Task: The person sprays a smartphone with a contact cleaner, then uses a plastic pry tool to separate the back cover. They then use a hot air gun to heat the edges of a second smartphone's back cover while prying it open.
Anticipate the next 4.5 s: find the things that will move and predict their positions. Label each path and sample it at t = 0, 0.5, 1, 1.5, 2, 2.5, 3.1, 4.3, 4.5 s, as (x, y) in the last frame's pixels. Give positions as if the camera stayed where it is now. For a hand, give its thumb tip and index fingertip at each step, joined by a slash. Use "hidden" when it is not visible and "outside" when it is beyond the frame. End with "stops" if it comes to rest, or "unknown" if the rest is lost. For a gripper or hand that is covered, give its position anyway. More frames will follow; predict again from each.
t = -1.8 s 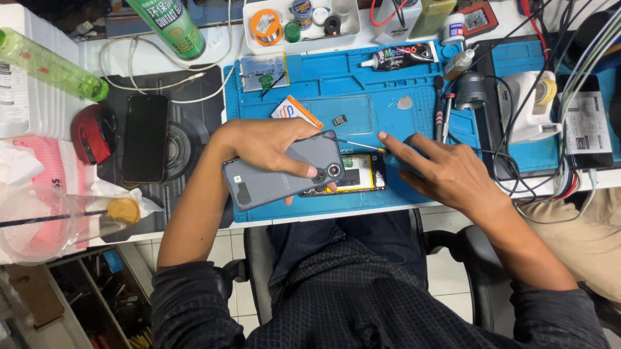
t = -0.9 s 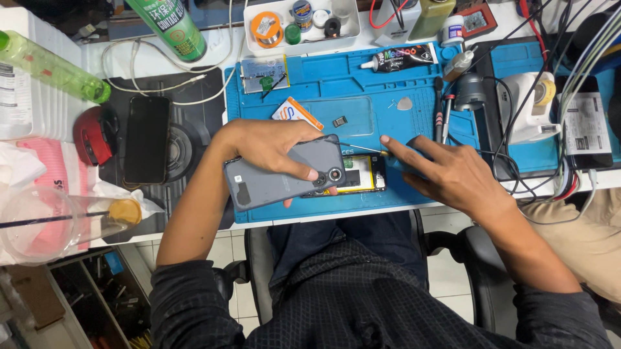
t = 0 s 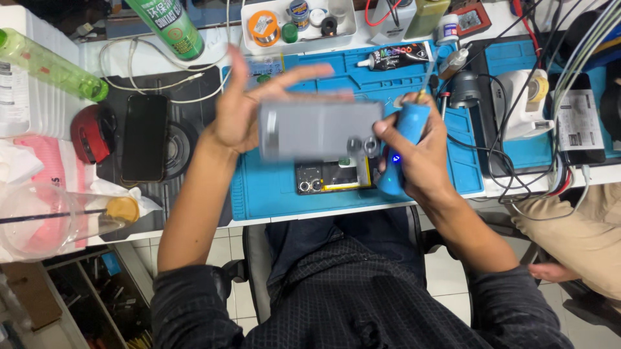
gray smartphone back cover: (321, 130) (289, 101) (286, 108) (292, 119) (276, 113) (278, 82) (284, 74) (280, 73) (285, 80)
blue rotary tool with metal rod: (405, 143) (378, 152) (364, 181) (368, 182) (385, 169) (400, 161) (389, 156) (379, 167) (376, 166)
left hand: (238, 63)/(333, 76) (336, 102)/(332, 80) (336, 99)/(328, 73) (343, 105)/(334, 80) (332, 99)/(320, 74) (337, 99)/(334, 85) (337, 101)/(342, 93) (319, 91)/(325, 78) (321, 92)/(325, 78)
right hand: (376, 128)/(401, 105) (361, 142)/(377, 104) (351, 184)/(376, 131) (356, 186)/(383, 136) (370, 174)/(392, 123) (389, 165)/(396, 114) (379, 162)/(387, 111) (370, 172)/(378, 122) (364, 170)/(375, 121)

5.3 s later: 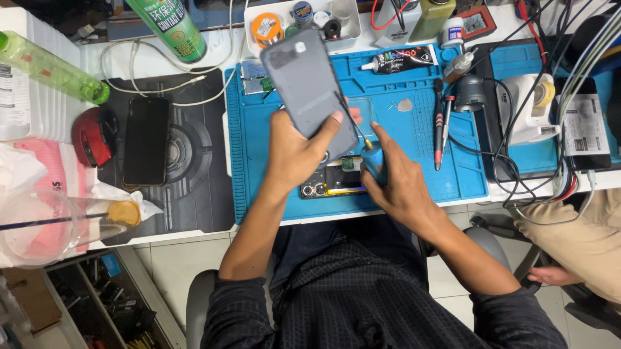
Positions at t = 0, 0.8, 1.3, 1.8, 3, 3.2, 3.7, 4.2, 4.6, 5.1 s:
gray smartphone back cover: (310, 98) (317, 97) (308, 97) (309, 100) (304, 103) (304, 103) (304, 107) (345, 167) (346, 173) (346, 173)
blue rotary tool with metal rod: (376, 167) (377, 166) (372, 163) (369, 169) (374, 175) (372, 172) (378, 170) (425, 179) (442, 198) (474, 231)
left hand: (338, 111)/(344, 101) (345, 113)/(355, 109) (332, 102)/(342, 105) (333, 99)/(340, 85) (327, 100)/(332, 86) (325, 101)/(330, 86) (326, 103)/(334, 92) (362, 184)/(351, 125) (362, 183)/(368, 179) (372, 236)/(359, 222)
right hand: (364, 170)/(376, 121) (363, 170)/(380, 123) (352, 172)/(368, 132) (357, 177)/(358, 140) (364, 182)/(383, 134) (362, 180)/(382, 130) (367, 180)/(373, 129) (411, 184)/(404, 145) (437, 217)/(412, 175) (471, 259)/(428, 202)

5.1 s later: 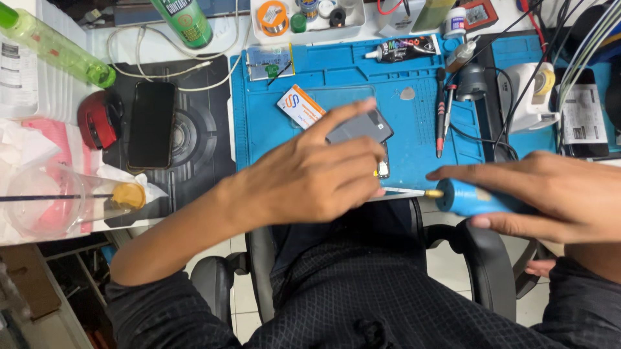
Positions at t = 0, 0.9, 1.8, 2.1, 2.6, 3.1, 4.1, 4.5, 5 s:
gray smartphone back cover: (350, 142) (350, 142) (350, 142) (350, 142) (350, 142) (350, 142) (344, 126) (336, 82) (333, 72)
blue rotary tool with metal rod: (477, 199) (488, 204) (488, 214) (486, 220) (480, 206) (494, 167) (400, 70) (421, 96) (382, 155)
left hand: (378, 194)/(366, 180) (403, 209)/(396, 183) (393, 209)/(379, 198) (391, 214)/(368, 204) (365, 191)/(349, 192) (287, 129)/(288, 122) (354, 130)/(328, 72) (340, 64)/(343, 49) (353, 70)/(355, 47)
right hand: (474, 225)/(432, 174) (493, 230)/(451, 174) (495, 242)/(447, 180) (491, 248)/(447, 183) (484, 232)/(443, 174) (493, 183)/(471, 142) (380, 102)/(391, 56) (396, 104)/(420, 60) (369, 160)/(395, 109)

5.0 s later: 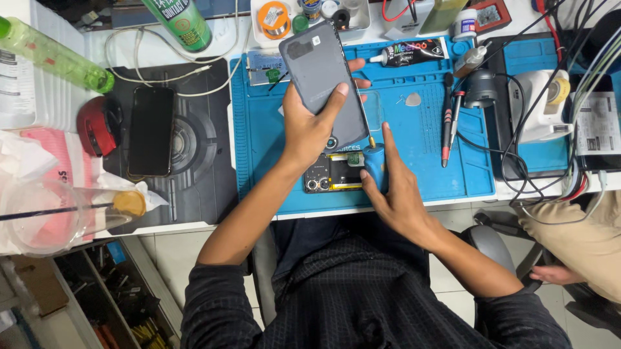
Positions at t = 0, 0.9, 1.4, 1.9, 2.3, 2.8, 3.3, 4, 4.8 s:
gray smartphone back cover: (324, 89) (324, 90) (326, 93) (330, 93) (331, 95) (328, 93) (334, 97) stops
left hand: (346, 84)/(349, 59) (353, 93)/(352, 70) (356, 97)/(355, 73) (358, 98)/(359, 75) (358, 98)/(359, 75) (351, 93)/(353, 72) (356, 97)/(360, 77) stops

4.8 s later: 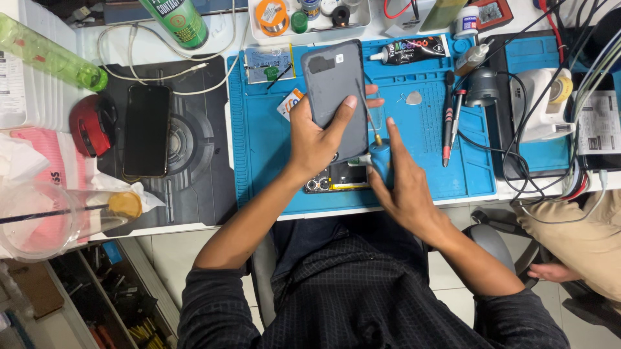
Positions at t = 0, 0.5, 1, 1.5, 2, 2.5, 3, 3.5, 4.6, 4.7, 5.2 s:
gray smartphone back cover: (336, 103) (333, 101) (317, 92) (290, 83) (277, 74) (285, 75) (292, 76) (300, 82) (325, 98) (328, 99) (331, 105)
blue rotary tool with metal rod: (382, 166) (381, 167) (380, 168) (373, 176) (384, 169) (383, 168) (382, 168) (383, 167) stops
left hand: (353, 98)/(362, 82) (351, 96)/(360, 81) (308, 76)/(337, 66) (283, 75)/(311, 44) (267, 74)/(293, 36) (280, 73)/(331, 50) (287, 74)/(335, 54) (301, 80)/(326, 40) (333, 93)/(362, 72) (332, 92)/(364, 76) (345, 103)/(335, 49)
right hand: (372, 171)/(396, 119) (371, 171)/(396, 119) (367, 174)/(387, 122) (363, 182)/(380, 131) (372, 174)/(391, 122) (375, 170)/(390, 120) (372, 171)/(387, 121) (375, 170)/(390, 119) (374, 167)/(396, 117) (374, 166)/(398, 116) (369, 168)/(395, 115)

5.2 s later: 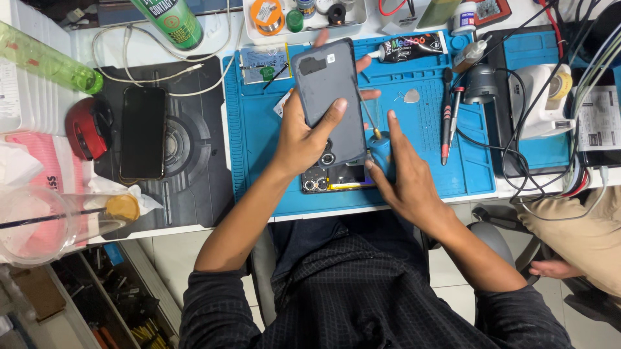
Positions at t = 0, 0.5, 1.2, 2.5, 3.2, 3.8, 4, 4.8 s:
gray smartphone back cover: (330, 103) (324, 116) (329, 123) (319, 137) (314, 151) (314, 153) (314, 152) (343, 167)
blue rotary tool with metal rod: (382, 160) (381, 161) (380, 161) (410, 156) (411, 159) (409, 158) (408, 157) (423, 163)
left hand: (344, 100)/(334, 46) (334, 92)/(325, 54) (340, 99)/(333, 66) (332, 117)/(348, 84) (334, 139)/(356, 112) (336, 144)/(356, 116) (335, 143)/(355, 117) (335, 148)/(376, 142)
right hand: (369, 166)/(395, 112) (371, 167)/(392, 113) (370, 166)/(395, 114) (403, 161)/(402, 113) (403, 168)/(397, 122) (398, 169)/(392, 122) (399, 169)/(392, 121) (401, 157)/(416, 121)

